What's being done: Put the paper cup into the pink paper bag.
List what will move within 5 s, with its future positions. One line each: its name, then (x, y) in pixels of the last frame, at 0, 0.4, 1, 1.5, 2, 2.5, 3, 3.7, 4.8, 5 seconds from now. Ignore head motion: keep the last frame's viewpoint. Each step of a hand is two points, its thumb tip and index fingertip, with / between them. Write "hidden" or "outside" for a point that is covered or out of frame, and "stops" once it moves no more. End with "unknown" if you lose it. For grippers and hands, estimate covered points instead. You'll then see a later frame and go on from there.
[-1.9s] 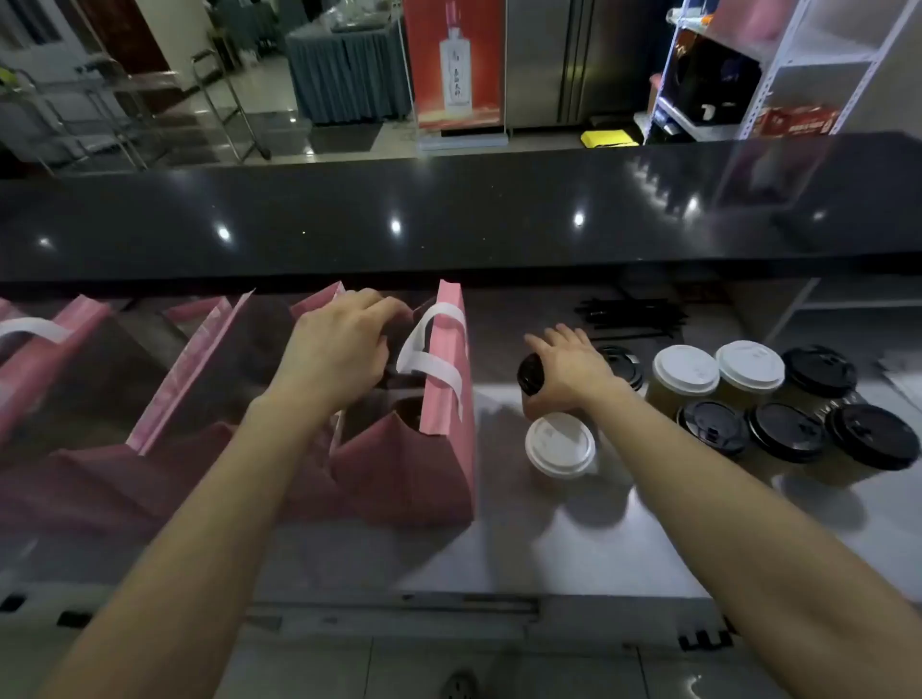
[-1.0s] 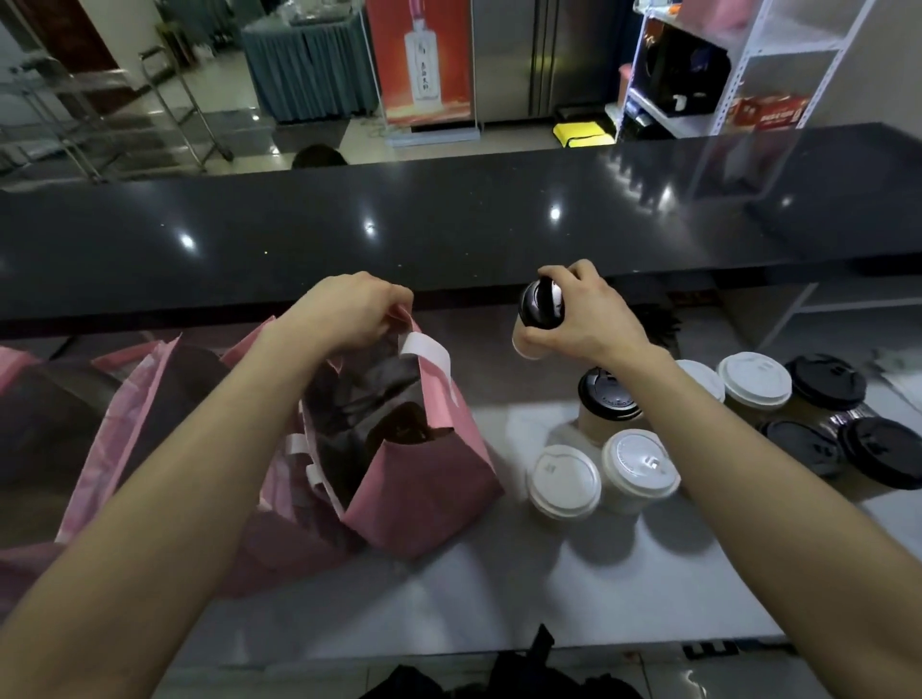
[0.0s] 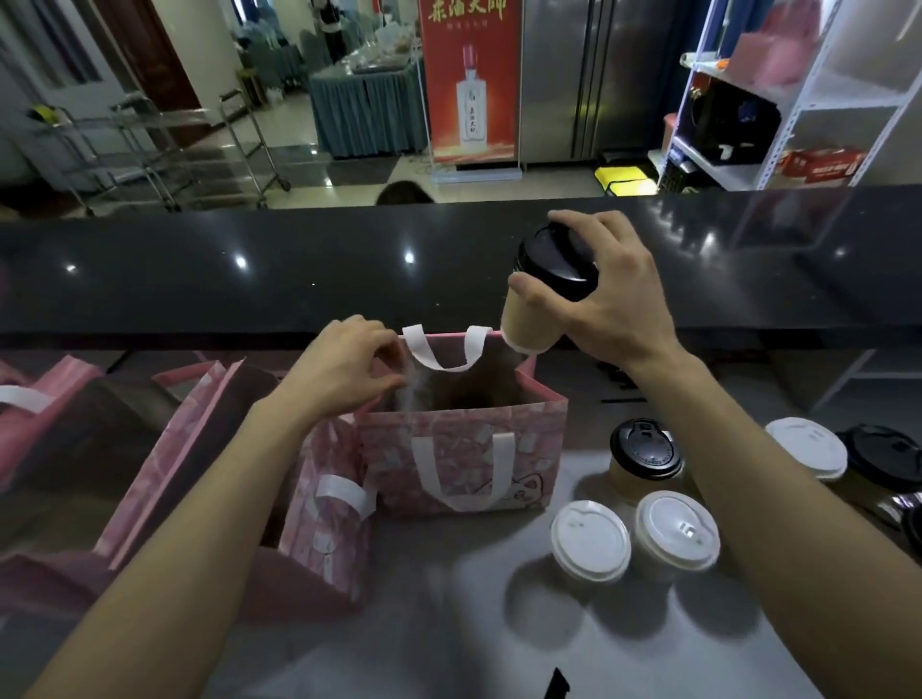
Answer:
pink paper bag with white handles: (461, 425) (464, 444) (486, 457) (484, 463) (472, 459) (466, 438) (467, 436) (472, 449) (472, 445) (467, 443)
brown paper cup with black lid: (546, 288) (480, 383) (427, 426) (426, 443) (412, 441) stops
brown paper cup with white lid: (588, 548) (588, 548) (588, 548) (588, 548) (588, 548) (575, 538) (568, 330) (468, 418) (478, 450) (483, 443)
left hand: (409, 379)/(398, 364) (407, 466)/(404, 337) (405, 493)/(403, 338) (406, 494)/(400, 340) (409, 459)/(411, 374) (452, 433)/(463, 394) (427, 446)/(429, 408) (431, 488)/(426, 336) (440, 480)/(433, 342) (439, 442)/(435, 354)
right hand: (519, 276)/(554, 216) (469, 397)/(470, 341) (444, 458)/(422, 393) (452, 475)/(415, 415) (425, 426)/(424, 404) (555, 568)/(578, 483) (569, 308)/(625, 262) (474, 444)/(442, 371) (490, 439)/(487, 418) (473, 430)/(478, 391)

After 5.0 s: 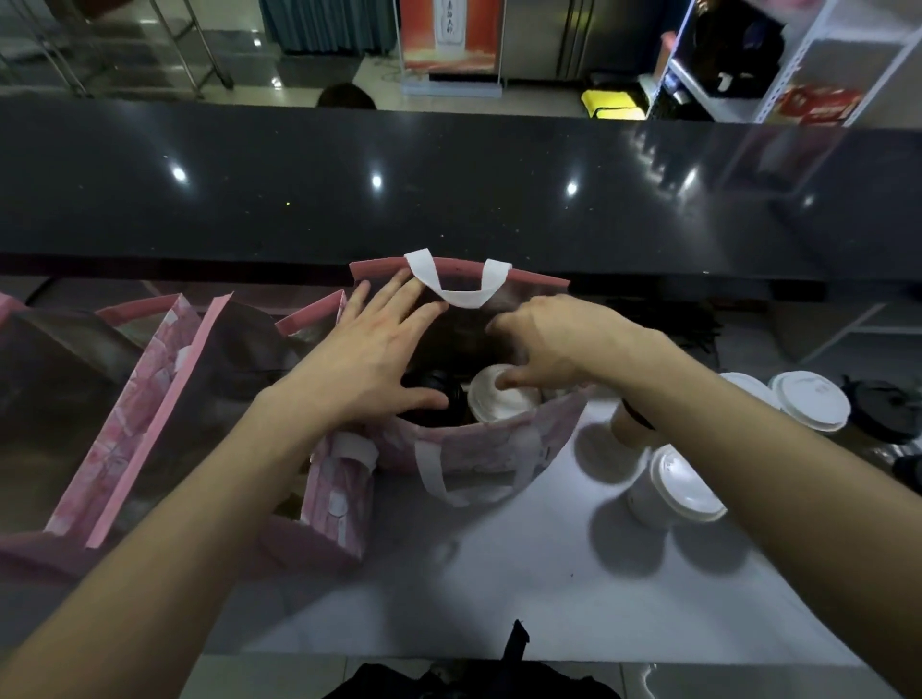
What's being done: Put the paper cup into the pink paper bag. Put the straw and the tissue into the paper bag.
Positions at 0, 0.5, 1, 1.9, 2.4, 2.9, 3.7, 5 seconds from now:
left hand: (457, 396)/(449, 295) (621, 380)/(615, 336) (776, 378)/(752, 334) outside outside outside outside outside
right hand: (492, 383)/(494, 338) (713, 399)/(712, 378) outside outside outside outside outside outside

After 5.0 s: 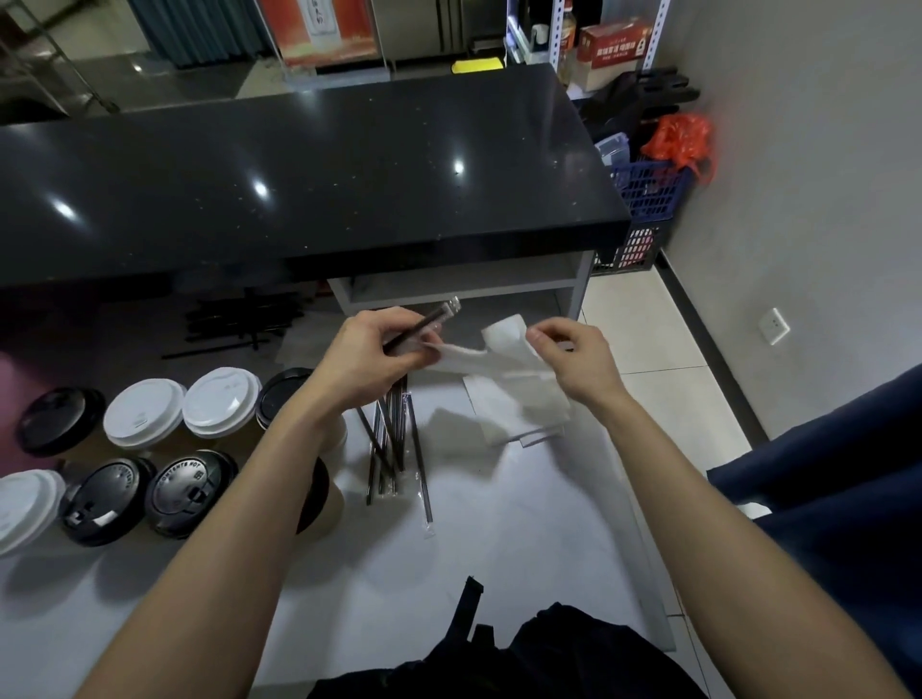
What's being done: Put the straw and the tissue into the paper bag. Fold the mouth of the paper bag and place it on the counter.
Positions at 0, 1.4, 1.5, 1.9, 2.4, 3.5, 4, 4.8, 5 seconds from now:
pink paper bag with white handles: (14, 404) (14, 404) (14, 404) (14, 404) (14, 404) outside outside (12, 422) (17, 412)
wrapped black straws: (418, 329) (401, 317) (398, 318) (287, 260) outside outside hidden hidden hidden
white tissue: (497, 353) (429, 338) (414, 351) (301, 289) outside outside hidden hidden hidden
left hand: (439, 355)/(439, 348) (383, 295)/(405, 302) (374, 295)/(395, 303) (224, 264)/(236, 256) outside outside outside outside outside
right hand: (530, 336)/(527, 342) (440, 337)/(428, 335) (420, 337)/(410, 339) (335, 284)/(329, 280) outside outside outside outside outside

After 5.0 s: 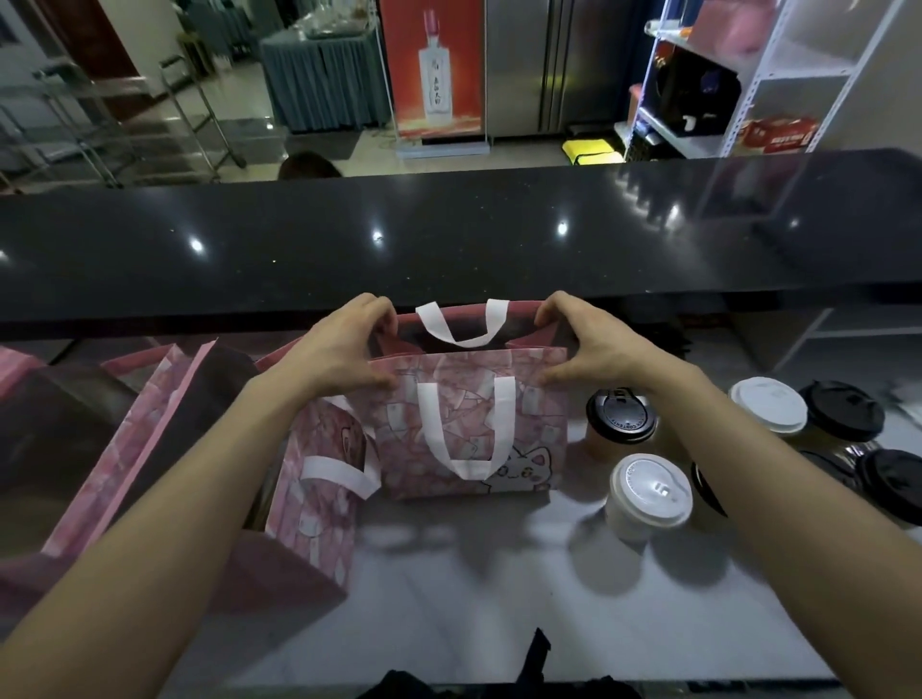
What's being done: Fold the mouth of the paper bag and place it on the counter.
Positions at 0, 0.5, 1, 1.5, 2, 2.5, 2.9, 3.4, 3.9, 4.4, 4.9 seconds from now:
pink paper bag with white handles: (468, 411) (472, 417) (474, 415) (472, 417) (474, 424) (474, 430) (471, 426) (470, 426) (470, 431) (481, 451) (478, 489)
left hand: (397, 388)/(394, 336) (397, 371)/(397, 344) (387, 363)/(387, 346) (401, 380)/(389, 359) (401, 373)/(403, 363) (462, 388)/(455, 366) (449, 369)/(447, 344) (389, 370)/(399, 367) (394, 370)/(408, 310) (447, 542)/(422, 494) (408, 538)/(406, 537)
right hand: (538, 385)/(539, 325) (548, 370)/(533, 336) (558, 367)/(532, 324) (524, 364)/(544, 356) (531, 359)/(529, 358) (479, 379)/(484, 367) (486, 355)/(494, 332) (543, 381)/(546, 381) (523, 387)/(525, 419) (514, 520)/(518, 448) (547, 545)/(552, 545)

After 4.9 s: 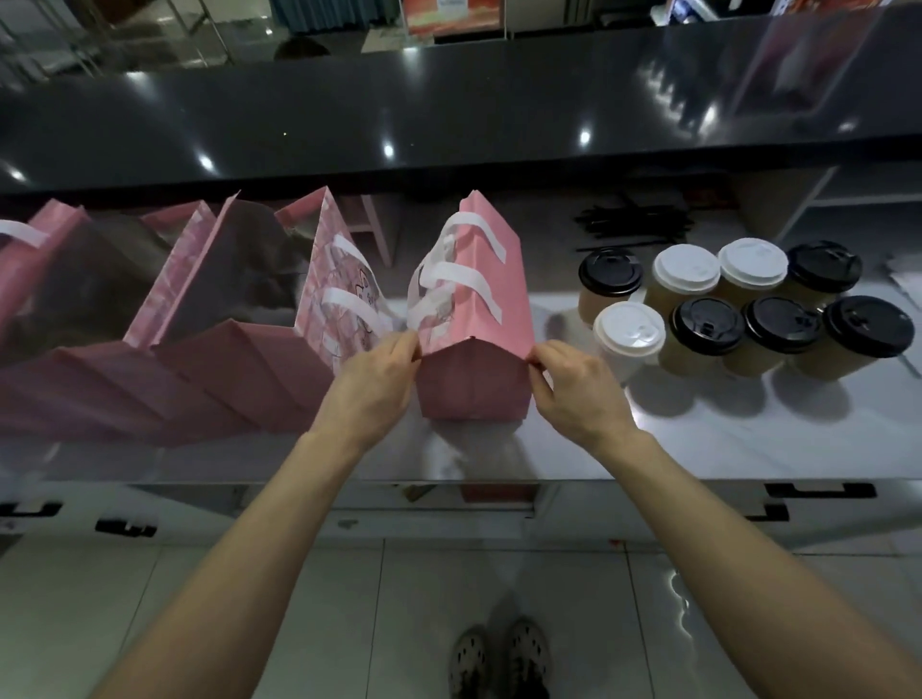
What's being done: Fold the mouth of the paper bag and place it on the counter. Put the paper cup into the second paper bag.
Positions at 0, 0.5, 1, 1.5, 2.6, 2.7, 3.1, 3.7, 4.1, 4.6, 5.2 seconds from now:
pink paper bag with white handles: (473, 317) (467, 312) (460, 328) (437, 284) outside outside outside outside stops
pink paper bag with white handles: (267, 310) (267, 310) (267, 310) (267, 310) (267, 310) (267, 310) (267, 310) (267, 310) (267, 310) (267, 310) (297, 323)
left hand: (413, 359)/(411, 358) (440, 409)/(414, 323) (442, 411)/(413, 334) (430, 384)/(403, 296) (868, 97)/outside (865, 98)/outside (862, 109)/outside (840, 135)/(821, 85) (682, 247)/(650, 209) (412, 304)/(398, 278) (290, 347)/(282, 352)
right hand: (531, 367)/(537, 370) (498, 410)/(526, 325) (492, 416)/(526, 341) (490, 388)/(525, 290) outside outside outside outside (780, 231)/(756, 188) (480, 290)/(469, 250) (312, 213)/(319, 203)

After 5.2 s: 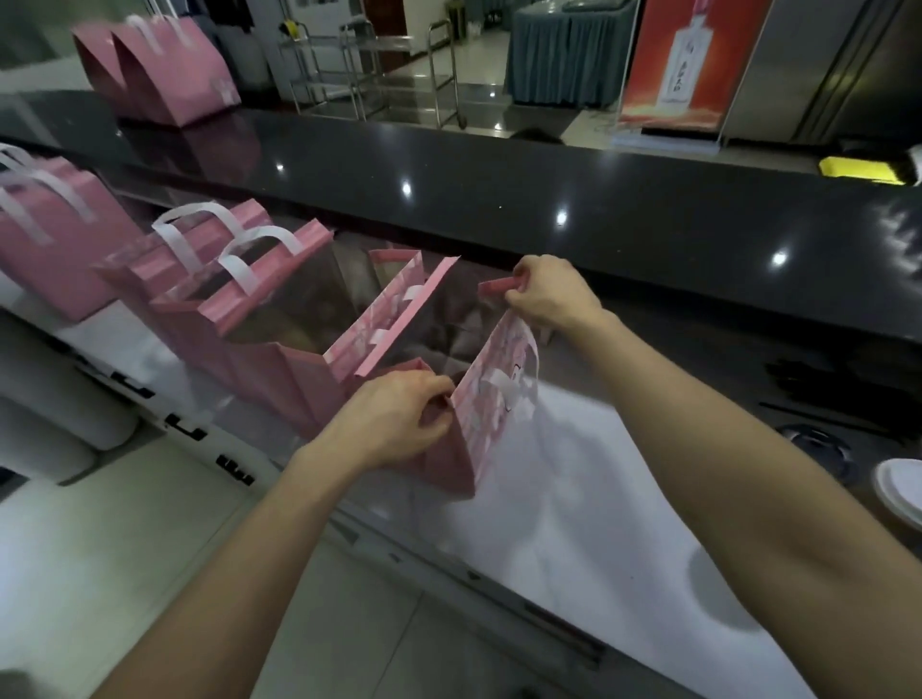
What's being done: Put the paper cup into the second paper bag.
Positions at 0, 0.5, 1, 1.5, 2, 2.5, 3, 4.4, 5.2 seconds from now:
pink paper bag with white handles: (447, 375) (562, 390) (598, 429) (582, 424) (601, 435) (607, 427) (610, 429) (592, 433) (610, 436)
brown paper cup with black lid: (814, 454) (814, 454) (814, 454) (789, 452) (731, 328) (562, 404) (551, 417) hidden hidden
white paper cup with white lid: (804, 553) (804, 553) (804, 553) (804, 553) (804, 553) (804, 553) hidden (825, 481) (636, 391)
left hand: (446, 412)/(438, 416) (505, 384)/(498, 373) (550, 369)/(554, 361) (551, 362)/(560, 337) (553, 412)/(572, 282) (543, 425)/(567, 289) (535, 425)/(563, 289) (721, 411)/(727, 389) (595, 428)/(621, 299)
right hand: (508, 295)/(514, 284) (678, 381)/(671, 396) (798, 439)/(793, 463) (771, 469)/(804, 432) (758, 295)/(753, 257) (565, 426)/(556, 355) (566, 430)/(531, 371) (811, 496)/(835, 436) (628, 427)/(630, 337)

